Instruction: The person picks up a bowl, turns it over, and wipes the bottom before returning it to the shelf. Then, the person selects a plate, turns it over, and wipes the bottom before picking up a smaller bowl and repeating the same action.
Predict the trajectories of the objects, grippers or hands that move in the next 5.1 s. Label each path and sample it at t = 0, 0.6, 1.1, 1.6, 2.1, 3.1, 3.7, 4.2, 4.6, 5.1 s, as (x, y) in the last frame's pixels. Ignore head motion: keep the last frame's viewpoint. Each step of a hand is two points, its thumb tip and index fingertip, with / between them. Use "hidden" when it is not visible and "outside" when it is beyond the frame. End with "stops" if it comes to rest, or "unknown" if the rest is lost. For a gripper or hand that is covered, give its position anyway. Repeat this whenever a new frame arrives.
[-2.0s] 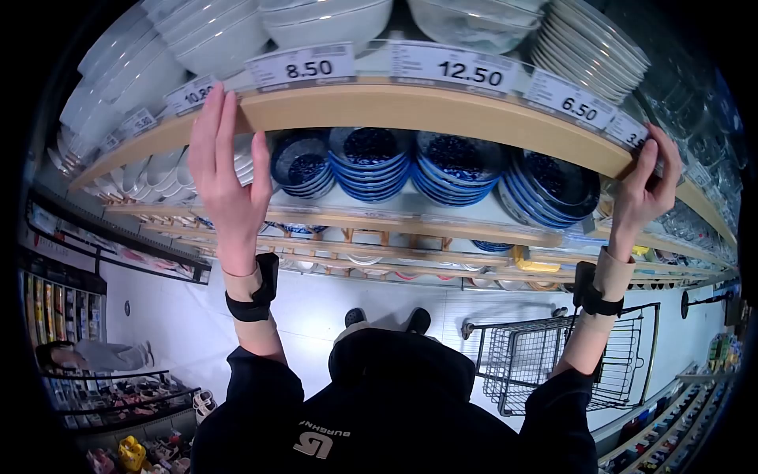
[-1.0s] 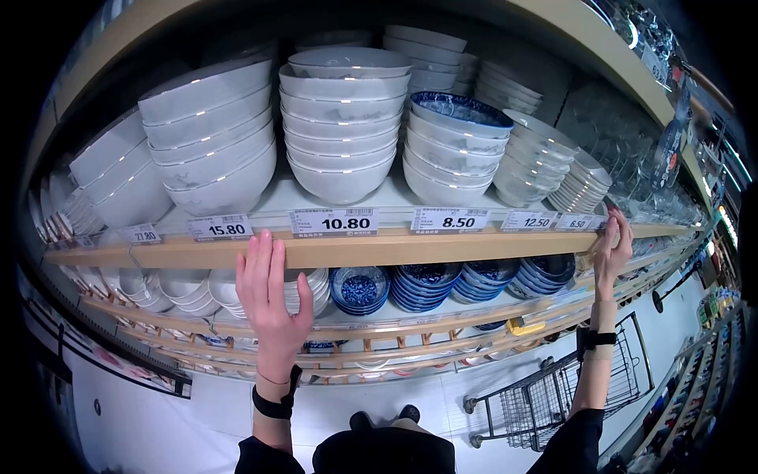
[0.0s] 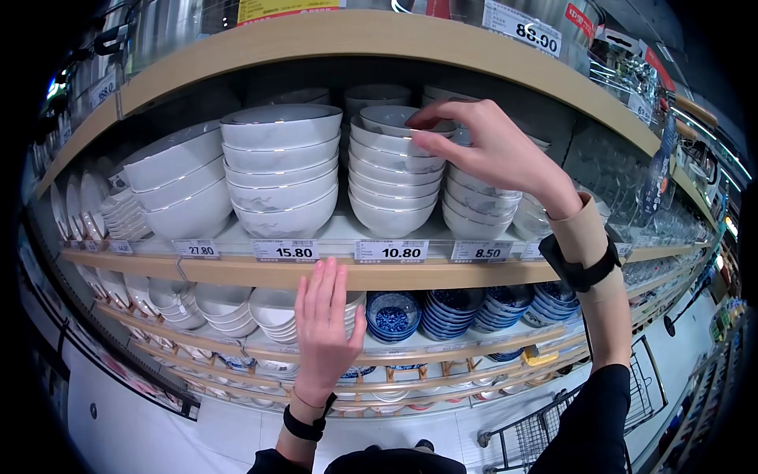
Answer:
blue and white patterned bowl: (486, 166) (484, 164) (478, 163) (483, 160) (503, 134) (528, 209) (433, 365) (438, 349) (417, 334) (415, 333)
right hand: (422, 138)/(421, 121) (494, 184)/(498, 175) (493, 177)/(493, 171) (496, 157)/(499, 156) (523, 134)/(525, 128) (548, 271)/(548, 258) (454, 401)/(450, 400) (429, 342)/(450, 350) (447, 309)/(434, 305) (446, 306)/(432, 304)

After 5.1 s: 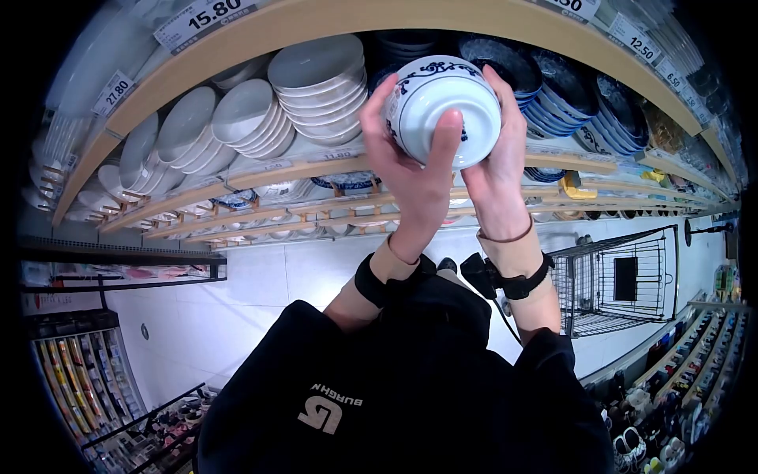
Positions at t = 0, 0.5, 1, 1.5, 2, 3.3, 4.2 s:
blue and white patterned bowl: (443, 113) (436, 118) (448, 120) (461, 117) (453, 135) (423, 157) (434, 160)
left hand: (448, 116)/(394, 78) (371, 121)/(437, 102) (420, 106)/(434, 75) (478, 121)/(434, 85) (441, 130)/(407, 103) (317, 176)/(408, 139) (368, 145)/(429, 144)
right hand: (493, 74)/(469, 70) (435, 140)/(468, 145) (501, 97)/(491, 126) (532, 83)/(502, 127) (502, 103)/(505, 65) (423, 215)/(433, 206) (426, 221)/(403, 179)

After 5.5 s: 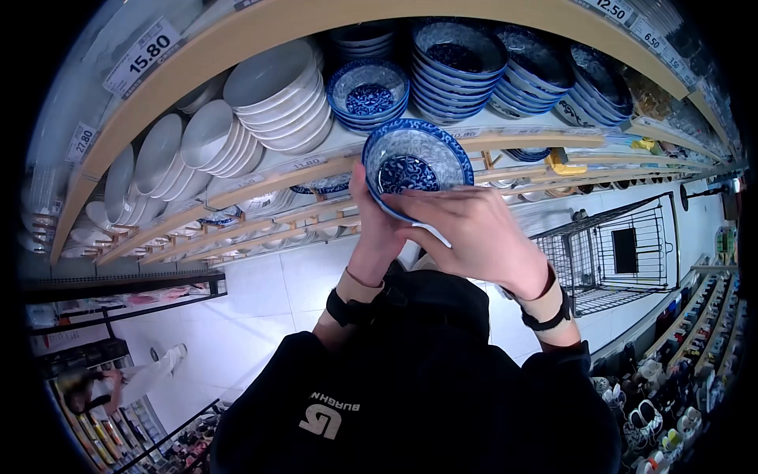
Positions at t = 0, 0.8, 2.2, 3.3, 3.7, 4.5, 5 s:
blue and white patterned bowl: (417, 171) (387, 105) (346, 79) (340, 89) (343, 86) (345, 85) (353, 86)
left hand: (347, 158)/(401, 146) (339, 140)/(357, 125) (340, 143)/(341, 120) (344, 147)/(338, 115) (352, 146)/(347, 114) (347, 145)/(341, 114) (348, 148)/(345, 120)
right hand: (423, 231)/(399, 201) (414, 163)/(381, 142) (368, 111)/(363, 99) (364, 110)/(357, 99) (365, 108)/(355, 100) (367, 114)/(360, 99) (375, 116)/(365, 102)

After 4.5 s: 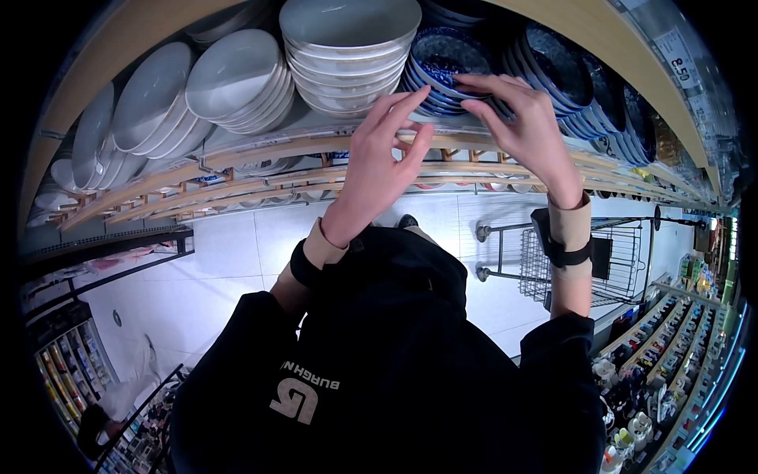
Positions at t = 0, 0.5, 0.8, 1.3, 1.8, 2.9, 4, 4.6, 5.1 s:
blue and white patterned bowl: (450, 63) (451, 64) (451, 63) (450, 62) (451, 62) (469, 62) (461, 63) (458, 64) (454, 67)
left hand: (430, 131)/(433, 92) (429, 133)/(435, 101) (428, 132)/(436, 100) (429, 132)/(437, 98) (430, 134)/(436, 98) (493, 108)/(494, 85) (494, 103)/(482, 87) (491, 115)/(490, 84) (475, 135)/(487, 106)
right hand: (468, 105)/(463, 85) (467, 107)/(462, 88) (474, 103)/(464, 84) (468, 93)/(464, 82) (478, 93)/(469, 79) (470, 139)/(484, 113) (463, 136)/(493, 106) (470, 144)/(490, 116) (474, 142)/(491, 115)

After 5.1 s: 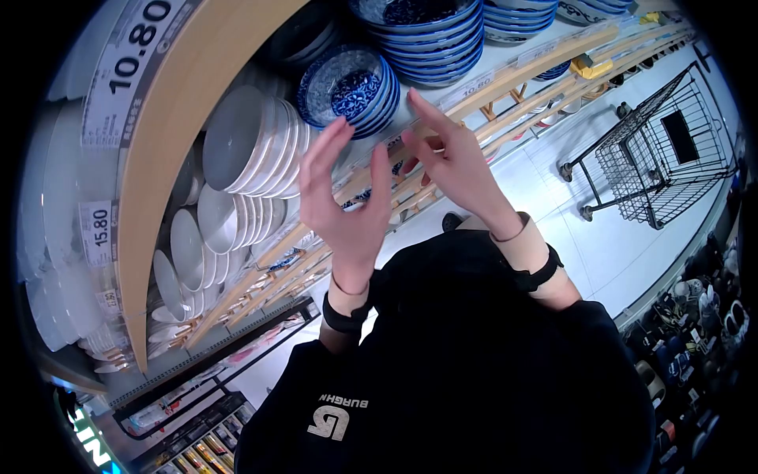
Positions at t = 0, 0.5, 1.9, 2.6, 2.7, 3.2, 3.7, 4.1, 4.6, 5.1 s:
left hand: (376, 149)/(349, 125) (384, 164)/(326, 144) (371, 148)/(331, 121) (392, 166)/(319, 132) (391, 164)/(320, 132) unknown
right hand: (406, 140)/(414, 95) (397, 130)/(396, 83) (399, 133)/(397, 85) (382, 128)/(379, 72) (382, 128)/(379, 75) (373, 110)/(372, 92) (372, 107)/(373, 90) (404, 122)/(402, 91) (415, 127)/(412, 93) (413, 119)/(407, 91)

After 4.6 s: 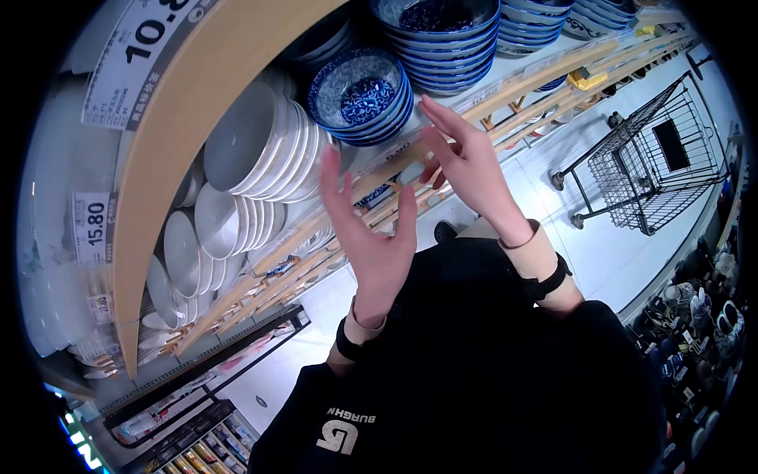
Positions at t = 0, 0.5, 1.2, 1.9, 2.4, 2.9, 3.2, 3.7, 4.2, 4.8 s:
blue and white patterned bowl: (356, 91) (370, 84) (356, 90) (349, 99) (364, 83) (353, 95) (331, 102) (339, 96) (341, 94) (350, 97)
left hand: (406, 186)/(336, 150) (422, 108)/(389, 59) (405, 139)/(365, 104) (384, 165)/(338, 149) (391, 149)/(329, 140) (384, 164)/(336, 146) (386, 163)/(326, 139) (391, 166)/(331, 137) (391, 170)/(330, 137) (390, 164)/(325, 134)
right hand: (428, 134)/(424, 100) (426, 126)/(419, 97) (435, 110)/(422, 89) (321, 86)/(292, 82) (335, 93)/(297, 88) (323, 93)/(293, 86) (350, 134)/(351, 112) (357, 134)/(360, 124) (365, 137)/(355, 121) (411, 123)/(412, 87)

